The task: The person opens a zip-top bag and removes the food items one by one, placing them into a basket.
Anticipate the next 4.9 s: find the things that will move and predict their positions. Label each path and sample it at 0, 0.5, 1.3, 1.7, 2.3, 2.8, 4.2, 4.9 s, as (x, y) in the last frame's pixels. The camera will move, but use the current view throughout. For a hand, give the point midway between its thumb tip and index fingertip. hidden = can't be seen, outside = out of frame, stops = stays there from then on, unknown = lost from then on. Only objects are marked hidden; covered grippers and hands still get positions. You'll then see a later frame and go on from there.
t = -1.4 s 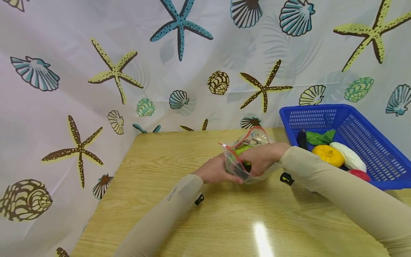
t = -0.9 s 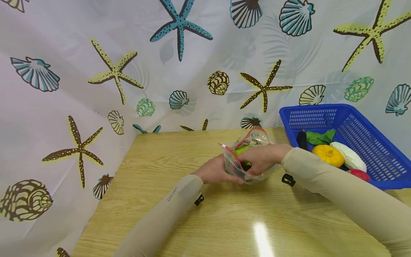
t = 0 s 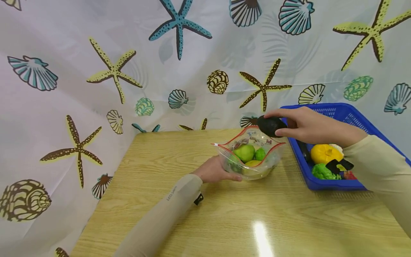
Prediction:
dark avocado: (271, 126) (315, 132) (312, 138) stops
yellow potato: (254, 166) (254, 166) (254, 166) (254, 166) (254, 166) (253, 169) (251, 143) (317, 137)
right hand: (267, 126) (303, 130) (296, 132) (261, 139) (253, 161) (256, 166) (247, 141) (307, 133)

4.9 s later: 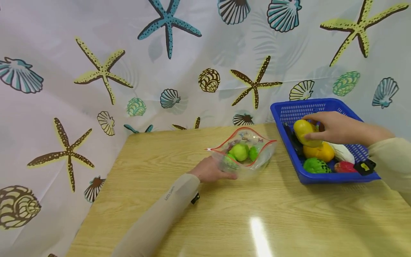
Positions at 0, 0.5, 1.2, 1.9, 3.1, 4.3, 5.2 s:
yellow potato: (306, 133) (301, 145) stops
right hand: (297, 129) (297, 138) (246, 145) (244, 157) (236, 154) (238, 152) (238, 151)

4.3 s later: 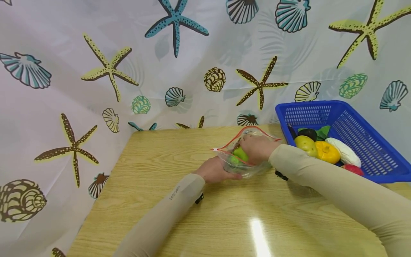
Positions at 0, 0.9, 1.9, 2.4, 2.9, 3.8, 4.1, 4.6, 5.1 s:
light green pear: (241, 153) (242, 150) (317, 120) (330, 131) (329, 131) (325, 130) stops
right hand: (243, 152) (242, 151) (313, 117) (326, 127) (292, 128) (250, 161) (252, 161) (248, 158) (247, 160)

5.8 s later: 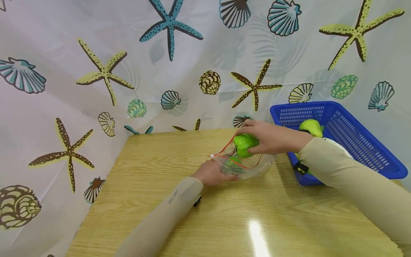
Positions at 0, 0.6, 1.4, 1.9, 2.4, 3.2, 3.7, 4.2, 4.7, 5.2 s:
bumpy green custard apple: (245, 145) (281, 114) (291, 122) (294, 123) (298, 124) stops
bumpy green custard apple: (233, 163) (233, 163) (233, 163) (233, 163) (233, 163) (233, 164) (237, 158) (262, 137) (311, 132) (344, 147)
right hand: (241, 144) (276, 112) (286, 119) (273, 123) (239, 154) (228, 164) (235, 158) (260, 135) (306, 129) (331, 143)

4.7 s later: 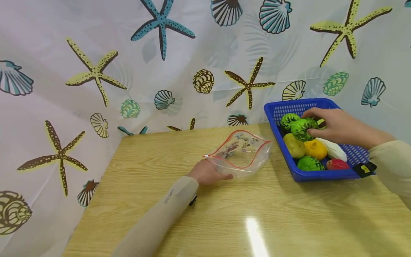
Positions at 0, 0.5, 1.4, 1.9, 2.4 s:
clear zip-top bag with red seal: (240, 153) (240, 153) (243, 150) (234, 150) (229, 152)
bumpy green custard apple: (304, 129) (336, 143) (336, 147) stops
left hand: (229, 162) (229, 162) (227, 159) (210, 154) (196, 136)
right hand: (299, 126) (324, 139) (276, 133) (246, 144) (244, 160)

